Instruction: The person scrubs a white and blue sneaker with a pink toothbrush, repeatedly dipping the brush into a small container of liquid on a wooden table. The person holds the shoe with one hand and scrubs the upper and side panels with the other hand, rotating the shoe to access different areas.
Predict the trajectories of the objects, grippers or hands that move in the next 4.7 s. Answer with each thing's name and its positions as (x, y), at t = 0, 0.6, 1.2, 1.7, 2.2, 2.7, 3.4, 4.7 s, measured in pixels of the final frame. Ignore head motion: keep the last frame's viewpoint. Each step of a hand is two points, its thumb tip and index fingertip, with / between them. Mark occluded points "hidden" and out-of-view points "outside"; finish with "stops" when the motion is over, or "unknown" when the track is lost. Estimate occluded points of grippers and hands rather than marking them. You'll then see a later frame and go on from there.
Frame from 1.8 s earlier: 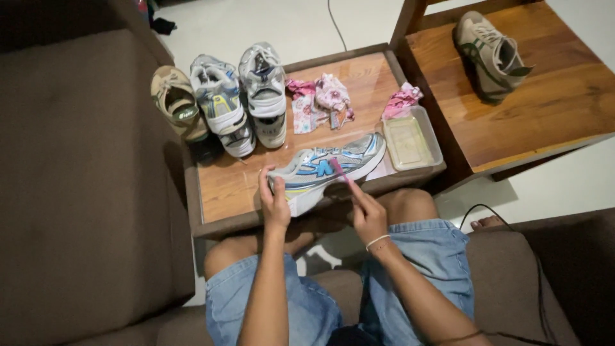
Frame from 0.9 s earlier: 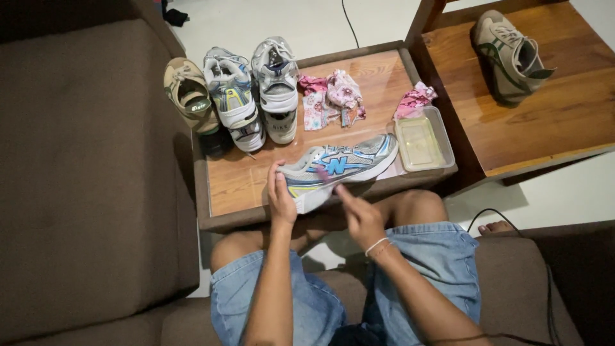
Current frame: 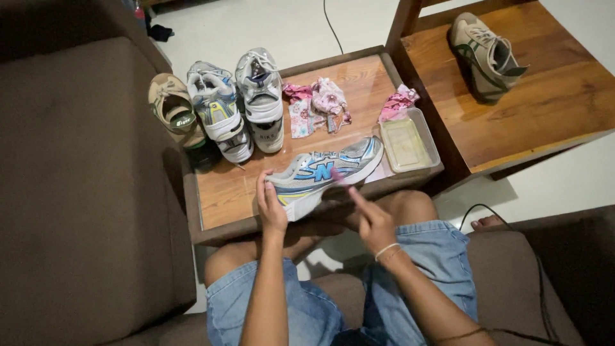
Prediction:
white and blue sneaker: (324, 175) (326, 176) (325, 175) (326, 178) (326, 178) (326, 178) (331, 188) (319, 182)
pink toothbrush: (346, 185) (361, 183) (335, 185) (352, 175) (355, 173) (345, 187) (401, 162) (366, 187)
left hand: (267, 183)/(271, 171) (279, 183)/(272, 171) (277, 185)/(270, 173) (280, 188)/(272, 175) (279, 188)/(272, 175) (279, 187)/(272, 174) (311, 208)/(281, 174) (300, 201)/(270, 179)
right hand: (363, 210)/(351, 192) (375, 208)/(367, 188) (356, 212)/(346, 189) (362, 204)/(355, 182) (363, 206)/(355, 185) (365, 206)/(358, 189) (405, 188)/(403, 168) (385, 212)/(374, 188)

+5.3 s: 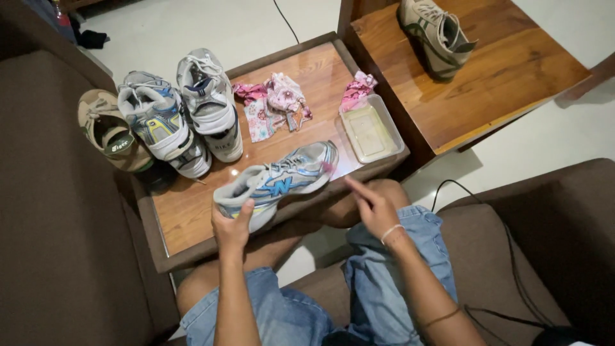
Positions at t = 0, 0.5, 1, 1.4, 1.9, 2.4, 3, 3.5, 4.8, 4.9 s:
pink toothbrush: (338, 174) (339, 173) (348, 165) (336, 175) (343, 159) (329, 176) (332, 173) (381, 145) (308, 182) (310, 179)
left hand: (256, 195)/(226, 183) (250, 194)/(224, 185) (240, 190)/(212, 183) (232, 190)/(214, 181) (229, 192)/(215, 183) (230, 195)/(214, 183) (230, 195)/(214, 183) (271, 220)/(237, 187) (258, 223)/(245, 210) (257, 223)/(244, 210)
right hand: (358, 198)/(346, 178) (353, 194)/(345, 175) (358, 191)/(350, 171) (352, 193)/(344, 175) (357, 188)/(349, 169) (349, 197)/(337, 179) (350, 191)/(341, 173) (391, 174)/(389, 152) (330, 206)/(318, 186) (331, 207)/(318, 187)

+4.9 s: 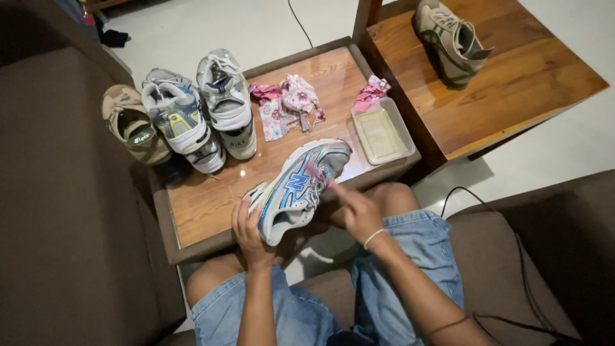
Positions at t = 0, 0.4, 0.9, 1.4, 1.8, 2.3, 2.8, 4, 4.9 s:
pink toothbrush: (325, 179) (337, 163) (308, 184) (346, 166) (332, 173) (390, 145) (350, 165) (314, 182) (310, 172)
left hand: (272, 219)/(261, 206) (274, 221)/(263, 207) (275, 224)/(263, 210) (275, 223)/(265, 209) (277, 223)/(265, 210) (283, 222)/(264, 213) (284, 223)/(265, 214) (272, 223)/(263, 212) (275, 219)/(257, 220)
right hand: (344, 207)/(332, 186) (350, 198)/(338, 177) (337, 209)/(320, 186) (357, 200)/(349, 173) (350, 199)/(343, 177) (401, 175)/(395, 149) (362, 194)/(356, 170) (339, 209)/(322, 192) (330, 208)/(316, 190)

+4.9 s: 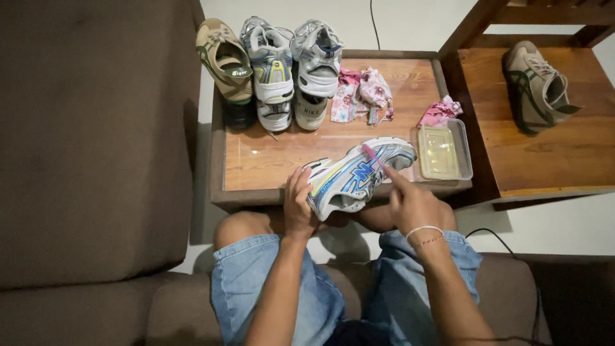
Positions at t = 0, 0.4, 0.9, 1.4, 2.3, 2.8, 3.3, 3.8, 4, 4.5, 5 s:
white and blue sneaker: (358, 176) (360, 170) (356, 168) (350, 169) (346, 170) stops
pink toothbrush: (379, 161) (457, 156) (439, 163) (350, 191) (357, 177) (342, 190) (387, 161) (365, 177) (362, 182) (445, 165) (372, 174)
left hand: (326, 194)/(311, 189) (332, 198)/(322, 177) (341, 209)/(321, 180) (322, 204)/(289, 185) (325, 203)/(290, 185) (325, 203)/(289, 186) (322, 204)/(289, 186) (320, 206)/(289, 187) (320, 207)/(289, 186) (322, 200)/(291, 186) (319, 205)/(292, 187)
right hand: (387, 200)/(376, 180) (453, 185)/(456, 165) (435, 194)/(438, 172) (368, 215)/(355, 194) (369, 215)/(358, 191) (370, 214)/(358, 194) (389, 196)/(386, 176) (380, 204)/(373, 184) (377, 204)/(370, 191) (441, 195)/(447, 170) (386, 201)/(383, 182)

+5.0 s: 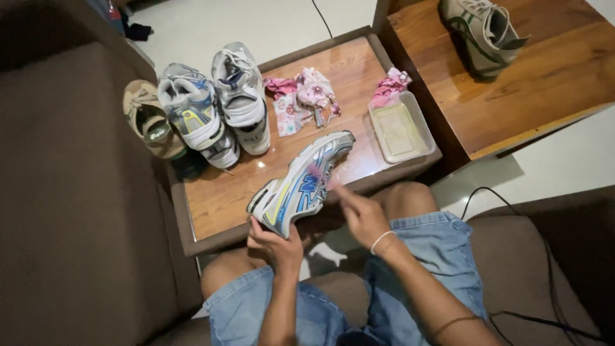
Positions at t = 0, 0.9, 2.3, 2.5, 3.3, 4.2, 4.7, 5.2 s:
white and blue sneaker: (303, 184) (304, 184) (305, 184) (304, 185) (305, 175) (282, 168) (304, 181) (305, 180)
pink toothbrush: (327, 181) (295, 211) (339, 177) (312, 216) (360, 169) (291, 216) (355, 165) (316, 186)
left hand: (288, 226)/(252, 220) (290, 222)/(253, 219) (292, 225)/(254, 220) (292, 227)/(253, 221) (294, 213)/(271, 194) (253, 195)/(228, 180) (268, 199)/(244, 175) (269, 203)/(255, 185)
right hand: (350, 203)/(340, 186) (330, 223)/(315, 209) (352, 204)/(340, 189) (344, 229)/(325, 219) (379, 200)/(367, 176) (324, 227)/(308, 216) (369, 198)/(357, 177) (342, 214)/(327, 196)

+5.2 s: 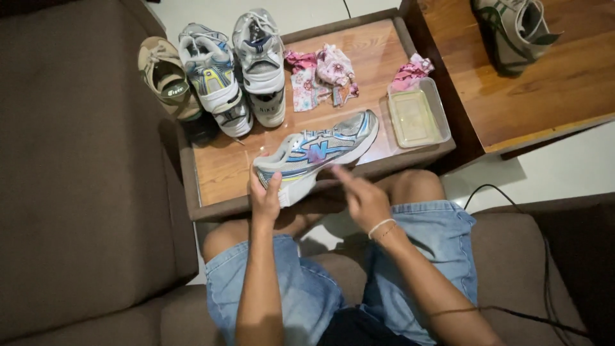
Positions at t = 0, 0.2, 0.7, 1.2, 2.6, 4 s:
pink toothbrush: (326, 163) (318, 174) (396, 137) (430, 132) (365, 136) (415, 133)
left hand: (278, 175)/(265, 156) (281, 177)/(267, 158) (280, 173)/(267, 161) (290, 185)/(265, 161) (297, 192)/(271, 165) (273, 173)/(259, 161)
right hand: (349, 194)/(337, 174) (349, 195)/(335, 175) (403, 172)/(401, 147) (432, 164)/(433, 137) (378, 163)/(365, 145) (421, 161)/(420, 138)

